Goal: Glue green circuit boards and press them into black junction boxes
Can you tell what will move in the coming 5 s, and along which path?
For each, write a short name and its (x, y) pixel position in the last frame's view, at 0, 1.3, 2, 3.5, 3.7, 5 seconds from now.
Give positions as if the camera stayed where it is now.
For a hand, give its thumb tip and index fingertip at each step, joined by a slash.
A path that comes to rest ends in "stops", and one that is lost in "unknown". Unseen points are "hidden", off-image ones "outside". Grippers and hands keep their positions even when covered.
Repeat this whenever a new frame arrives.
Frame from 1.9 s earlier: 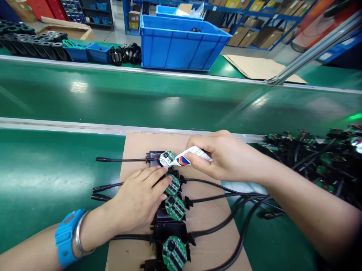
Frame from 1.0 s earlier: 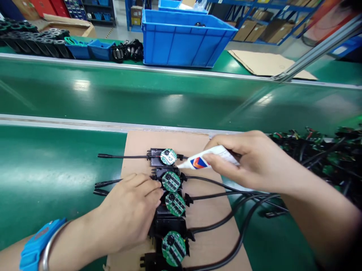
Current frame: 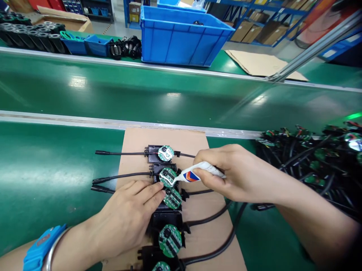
white glue tube: (198, 173) (201, 204) (201, 192) outside outside outside
round green circuit board with cables: (161, 267) (161, 267) (161, 267) (161, 267) (161, 267) outside
left hand: (147, 210)/(166, 195) (155, 243)/(173, 223) (155, 238)/(172, 221) outside outside outside/(157, 268)
right hand: (198, 170)/(199, 178) (200, 200)/(206, 208) (201, 187)/(203, 195) (202, 255)/(212, 269) (211, 261)/outside outside

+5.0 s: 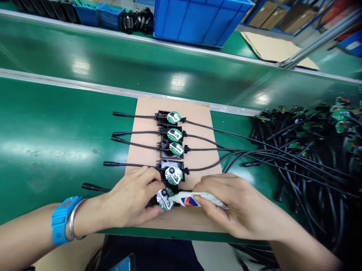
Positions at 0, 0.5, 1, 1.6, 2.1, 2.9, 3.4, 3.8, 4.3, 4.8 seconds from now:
white glue tube: (196, 200) (194, 202) (259, 134) (235, 114) (240, 121) stops
left hand: (159, 205)/(166, 190) (159, 206)/(166, 189) (156, 201)/(168, 185) (151, 183)/(161, 177) (141, 202)/(144, 194) (152, 200)/(148, 203) (149, 196)/(152, 198) (140, 193)/(145, 198) (149, 218)/(158, 193) (162, 213)/(171, 207)
right hand: (199, 197)/(198, 203) (200, 202)/(202, 210) (259, 136)/(258, 142) (235, 114)/(241, 113) (193, 198)/(189, 198) (192, 215)/(188, 220) (182, 214)/(166, 195) (182, 213)/(167, 199) (179, 213)/(168, 201) (193, 216)/(192, 223)

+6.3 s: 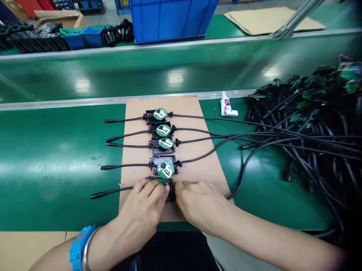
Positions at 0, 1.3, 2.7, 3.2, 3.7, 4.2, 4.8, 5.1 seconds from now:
round green circuit board with cables: (165, 169) (169, 168) (162, 165) (162, 164) (161, 165) (164, 164) stops
left hand: (156, 204)/(169, 191) (145, 168)/(148, 171) (145, 166)/(142, 174) (145, 168)/(149, 166) (144, 169)/(148, 171) (159, 176)/(163, 175) (154, 177)/(169, 172) (155, 181)/(173, 168)
right hand: (185, 194)/(184, 197) (197, 183)/(195, 188) (176, 177)/(166, 173) (175, 177)/(169, 176) (174, 177)/(167, 175) (184, 173)/(185, 178) (186, 166)/(177, 167) (185, 166)/(180, 172)

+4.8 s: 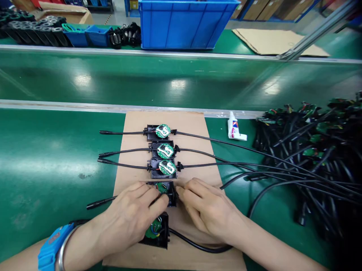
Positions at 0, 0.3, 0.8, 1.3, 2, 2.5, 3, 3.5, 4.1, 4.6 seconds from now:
left hand: (150, 207)/(167, 201) (150, 212)/(172, 196) (151, 211)/(171, 192) (143, 168)/(145, 167) (148, 168)/(150, 170) (148, 164)/(152, 166) (146, 168)/(151, 171) (144, 169)/(155, 167) (153, 178)/(168, 177) (152, 181)/(171, 173)
right hand: (187, 198)/(177, 196) (185, 196)/(179, 201) (185, 195)/(175, 194) (189, 167)/(182, 163) (189, 178)/(183, 182) (176, 180)/(165, 170) (174, 179)/(167, 172) (175, 180)/(170, 178) (182, 172)/(182, 181) (183, 177)/(184, 183)

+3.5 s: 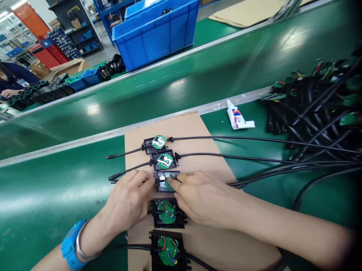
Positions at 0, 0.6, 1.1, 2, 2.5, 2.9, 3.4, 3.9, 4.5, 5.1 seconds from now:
round green circuit board with cables: (169, 181) (168, 180) (170, 181) (166, 189) stops
left hand: (146, 187)/(158, 182) (158, 194)/(173, 190) (159, 197)/(177, 185) (143, 165)/(145, 166) (148, 168)/(155, 170) (147, 168)/(154, 168) (150, 173)/(155, 172) (159, 173)/(164, 169) (161, 179)/(170, 180) (160, 181)/(176, 169)
right hand: (180, 192)/(176, 191) (185, 182)/(189, 191) (190, 186)/(194, 193) (187, 157)/(182, 157) (192, 171)/(190, 175) (181, 168)/(171, 165) (181, 178)/(172, 171) (186, 176)/(177, 172) (187, 171)/(190, 175) (187, 165)/(189, 172)

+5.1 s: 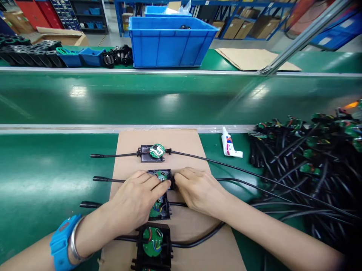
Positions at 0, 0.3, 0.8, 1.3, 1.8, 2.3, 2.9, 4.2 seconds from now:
round green circuit board with cables: (157, 151) (157, 151) (157, 151) (156, 141) (152, 152) stops
left hand: (151, 195)/(170, 184) (155, 195)/(169, 188) (154, 198)/(171, 184) (128, 150)/(131, 150) (137, 151)/(137, 151) (134, 151)/(137, 151) (132, 152)/(133, 155) (143, 160)/(150, 160)
right hand: (181, 181)/(181, 188) (178, 183)/(177, 188) (180, 179)/(178, 188) (173, 151)/(173, 151) (159, 152)/(166, 157) (158, 157)/(151, 155) (158, 157)/(155, 158) (167, 159)/(169, 164)

